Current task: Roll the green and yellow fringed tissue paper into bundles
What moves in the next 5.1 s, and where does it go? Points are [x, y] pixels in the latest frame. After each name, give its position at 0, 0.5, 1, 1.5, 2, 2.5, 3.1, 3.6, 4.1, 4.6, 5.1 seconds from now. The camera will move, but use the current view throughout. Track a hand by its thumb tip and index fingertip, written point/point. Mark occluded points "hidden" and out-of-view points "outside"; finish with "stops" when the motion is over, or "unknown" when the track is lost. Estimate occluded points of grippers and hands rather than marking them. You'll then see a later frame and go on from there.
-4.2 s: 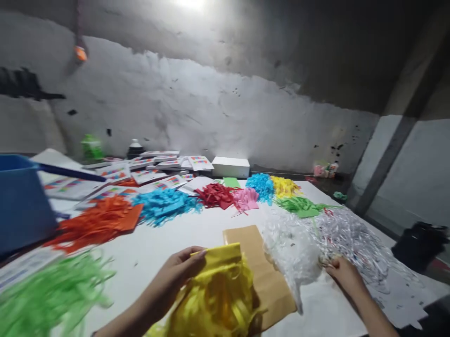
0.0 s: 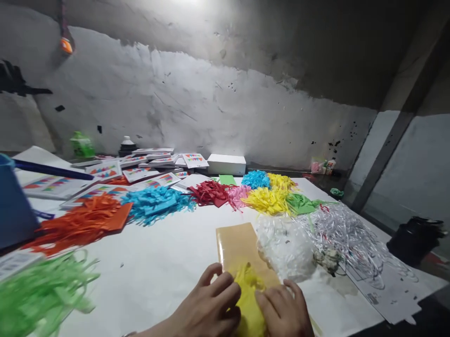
yellow fringed tissue paper sheet: [249, 304] outside outside [215, 319] outside outside outside [182, 334] outside outside outside
left hand: [236, 306]/[229, 326] [208, 290]/[194, 311] outside outside/[184, 329] outside outside [163, 329]/outside [160, 325]/[163, 335] [164, 334]/[172, 327] outside [160, 323]/[156, 336]
right hand: [271, 300]/[258, 292] outside/[229, 325] [253, 332]/[240, 306] outside/[245, 323] outside outside [200, 313]/[199, 320] [206, 308]/[204, 318] [181, 328]/[177, 333] outside/[188, 336] [193, 313]/[191, 319]

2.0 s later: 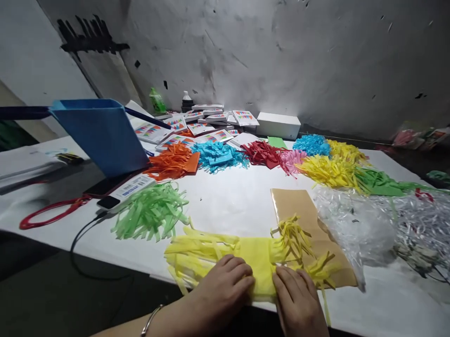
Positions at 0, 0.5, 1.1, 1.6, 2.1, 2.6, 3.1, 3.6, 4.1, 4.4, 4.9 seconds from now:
yellow fringed tissue paper sheet: [253, 265] [253, 267] [250, 260] [249, 257] [246, 263] [247, 268] [245, 265] stops
left hand: [249, 293]/[257, 291] [241, 282]/[248, 288] [237, 250]/[237, 259] [232, 245]/[235, 252] [239, 254]/[245, 252] [235, 264]/[240, 262] [232, 244]/[230, 251] [236, 249]/[238, 254] [234, 251]/[236, 262] [233, 250]/[234, 256] [235, 248]/[241, 247]
right hand: [285, 291]/[273, 277] [271, 290]/[258, 287] [262, 249]/[262, 254] [266, 247]/[266, 253] [255, 257]/[250, 258] [267, 272]/[257, 263] [260, 249]/[257, 251] [250, 256]/[250, 262] [256, 259]/[253, 271] [265, 254]/[262, 262] [256, 253]/[252, 264]

